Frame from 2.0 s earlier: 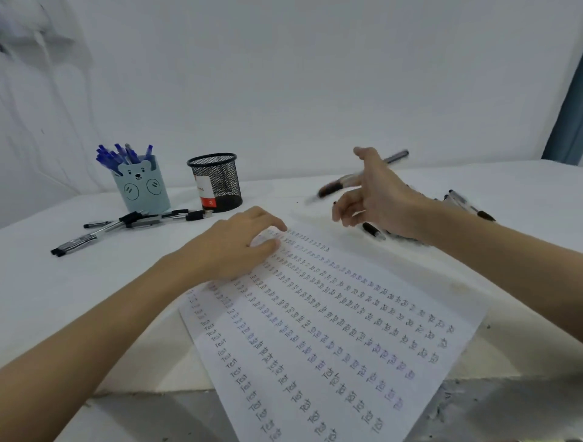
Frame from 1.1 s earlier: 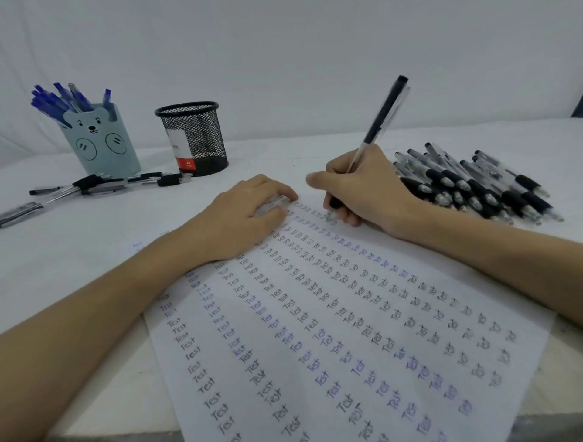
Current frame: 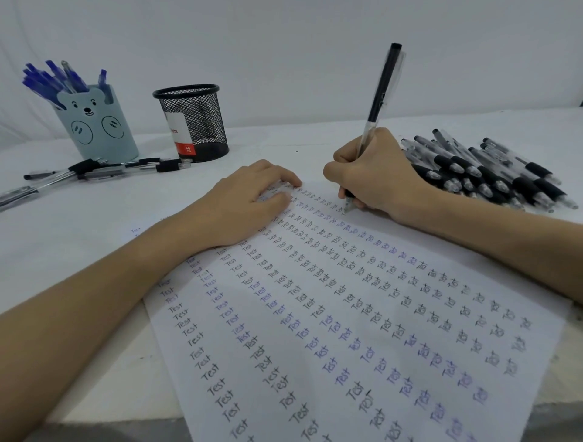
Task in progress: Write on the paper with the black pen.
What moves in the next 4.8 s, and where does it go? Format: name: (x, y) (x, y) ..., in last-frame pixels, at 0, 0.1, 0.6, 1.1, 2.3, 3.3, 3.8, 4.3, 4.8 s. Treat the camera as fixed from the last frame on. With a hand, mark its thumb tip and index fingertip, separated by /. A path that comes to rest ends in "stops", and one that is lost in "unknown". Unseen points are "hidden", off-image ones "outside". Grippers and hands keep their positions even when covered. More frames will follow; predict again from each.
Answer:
black pen with clear barrel: (371, 126) (369, 127) (371, 126) (376, 124) (377, 173) hidden hidden hidden hidden
black pen with clear barrel: hidden hidden hidden hidden hidden (112, 170) (115, 172) (214, 115) (363, 100)
left hand: (289, 191)/(306, 183) (289, 191)/(306, 183) (289, 192)/(306, 183) (293, 191)/(307, 182) (288, 191)/(305, 183) (69, 221)/(93, 210) (73, 219)/(93, 209) (86, 213)/(109, 204) (252, 187)/(262, 186)
right hand: (335, 172)/(359, 178) (334, 170)/(358, 180) (337, 170)/(360, 179) (331, 154)/(356, 167) (377, 150)/(380, 148) (141, 167)/(141, 167) (141, 172)/(129, 165) (199, 111)/(200, 130) outside/(308, 89)

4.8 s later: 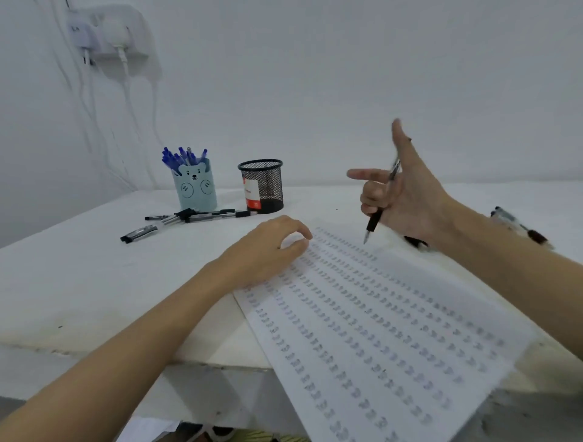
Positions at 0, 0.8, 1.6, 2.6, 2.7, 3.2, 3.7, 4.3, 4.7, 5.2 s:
black pen with clear barrel: (386, 190) (401, 204) (402, 204) (400, 204) (400, 204) (402, 216) (411, 217) (380, 232) hidden hidden
left hand: (309, 237)/(314, 236) (333, 237)/(338, 227) (334, 237)/(338, 227) (333, 237)/(338, 228) (333, 237)/(338, 228) (337, 238)/(338, 229) (333, 237)/(338, 228) (331, 239)/(337, 230) (315, 233)/(320, 225) (196, 244)/(202, 240)
right hand: (378, 130)/(351, 178) (364, 234)/(380, 247) (372, 239)/(392, 242) (373, 237)/(391, 239) (374, 235)/(392, 239) (381, 196)/(389, 209) (394, 199)/(386, 218) (386, 229)/(380, 216) (368, 209)/(371, 210) (246, 210)/(243, 213)

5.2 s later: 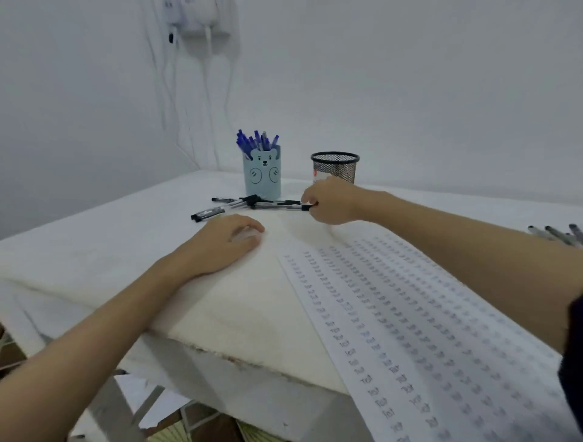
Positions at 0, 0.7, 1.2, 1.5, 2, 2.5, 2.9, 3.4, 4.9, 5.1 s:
white paper sheet with writing: (433, 328) (433, 328) (433, 328) (433, 328) (447, 353) (434, 348) (440, 354) (455, 365) stops
black pen with clear barrel: (288, 208) (285, 210) (303, 224) (316, 203) (464, 201) (534, 226) (540, 215) (512, 224) stops
left hand: (263, 234)/(268, 229) (258, 233)/(264, 228) (257, 234)/(265, 229) (257, 235)/(264, 231) (369, 260)/(367, 252) (413, 273)/(410, 257) (432, 244)/(433, 242) (440, 260)/(439, 248) (444, 261)/(441, 250) (438, 259)/(440, 249)
right hand: (317, 204)/(311, 206) (299, 208)/(294, 203) (322, 219)/(311, 215) (340, 207)/(333, 205) (472, 125)/(477, 198) (508, 197)/(454, 230) (473, 220)/(484, 254) (459, 255)/(492, 267) (461, 252)/(499, 261) (464, 251)/(501, 260)

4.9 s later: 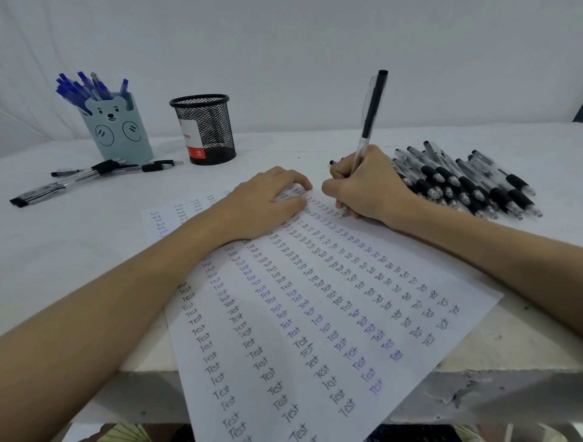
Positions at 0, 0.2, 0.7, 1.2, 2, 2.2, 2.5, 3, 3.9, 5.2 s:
white paper sheet with writing: (305, 301) (305, 301) (305, 301) (305, 301) (305, 301) (305, 301) (305, 301) (305, 301) (305, 301) (335, 291)
black pen with clear barrel: (363, 144) (366, 145) (368, 142) (371, 154) (385, 176) hidden hidden hidden hidden hidden
black pen with clear barrel: (76, 179) (76, 179) (76, 179) (76, 179) (76, 179) (76, 179) (76, 179) (76, 179) (63, 182) (406, 125)
left hand: (313, 197)/(316, 187) (310, 196)/(314, 186) (310, 197)/(316, 187) (307, 195)/(315, 187) (307, 195)/(315, 185) (307, 194)/(315, 184) (269, 187)/(281, 180) (29, 215)/(45, 209) (5, 219)/(25, 212) (275, 221)/(280, 199)
right hand: (329, 185)/(353, 187) (332, 184)/(356, 185) (330, 180)/(346, 188) (357, 123)/(352, 149) (385, 154)/(396, 157) (400, 153)/(404, 155) (329, 145)/(337, 151) (99, 163)/(103, 162) (82, 174)/(74, 171) (387, 101)/(346, 128)

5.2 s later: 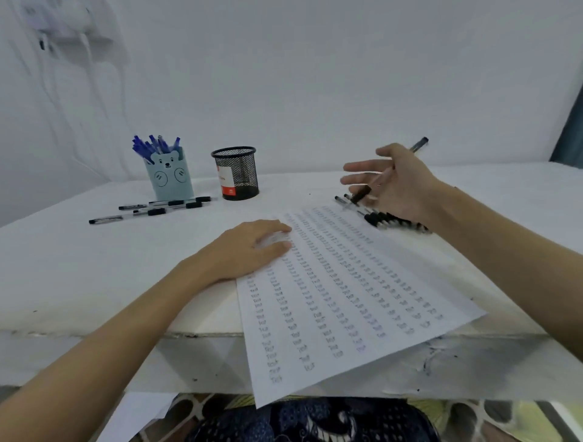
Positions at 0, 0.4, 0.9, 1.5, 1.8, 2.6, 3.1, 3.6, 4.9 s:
white paper sheet with writing: (337, 292) (287, 288) (277, 289) stops
black pen with clear barrel: (386, 171) (356, 174) (335, 184) (336, 186) (337, 185) (336, 185) (337, 184) (349, 177) (348, 212)
left hand: (292, 241)/(295, 225) (249, 234)/(249, 226) (307, 242)/(304, 225) (305, 242)/(304, 225) (305, 243)/(304, 225) (305, 243)/(304, 225) (305, 243)/(304, 225) (309, 244)/(304, 225) (303, 240)/(300, 226)
right hand: (372, 155)/(343, 173) (320, 186)/(322, 199) (313, 209)/(325, 218) (318, 213)/(327, 216) (318, 213)/(328, 214) (319, 211)/(327, 213) (316, 212)/(324, 218) (315, 193)/(323, 210) (350, 205)/(346, 200)

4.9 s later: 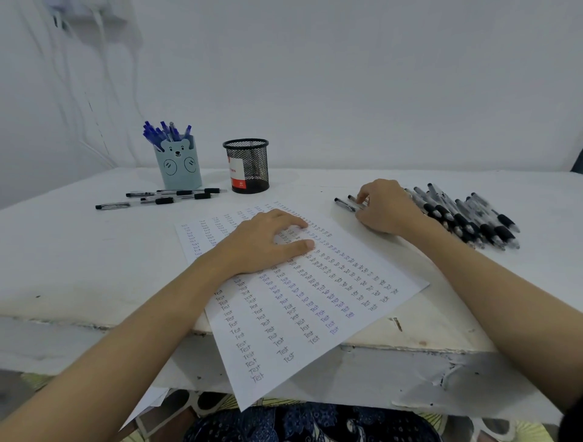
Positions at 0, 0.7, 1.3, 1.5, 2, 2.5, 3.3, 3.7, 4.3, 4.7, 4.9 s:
white paper sheet with writing: (287, 287) (287, 287) (287, 287) (287, 287) (296, 278) (293, 285) (294, 300) stops
black pen with clear barrel: (138, 203) (138, 203) (139, 204) (140, 180) (259, 156) (361, 165) (353, 184) stops
left hand: (316, 240)/(312, 225) (123, 229)/(130, 222) (114, 226)/(119, 221) (113, 227)/(118, 222) (179, 218)/(186, 217) (287, 222)/(292, 222) (297, 218)/(304, 212) stops
right hand: (364, 205)/(359, 200) (179, 191)/(179, 194) (146, 201)/(143, 196) (157, 186)/(151, 177) (253, 107)/(270, 150) (359, 144)/(324, 187) (330, 214)/(344, 214) (327, 213)/(343, 215) (331, 211)/(342, 215) stops

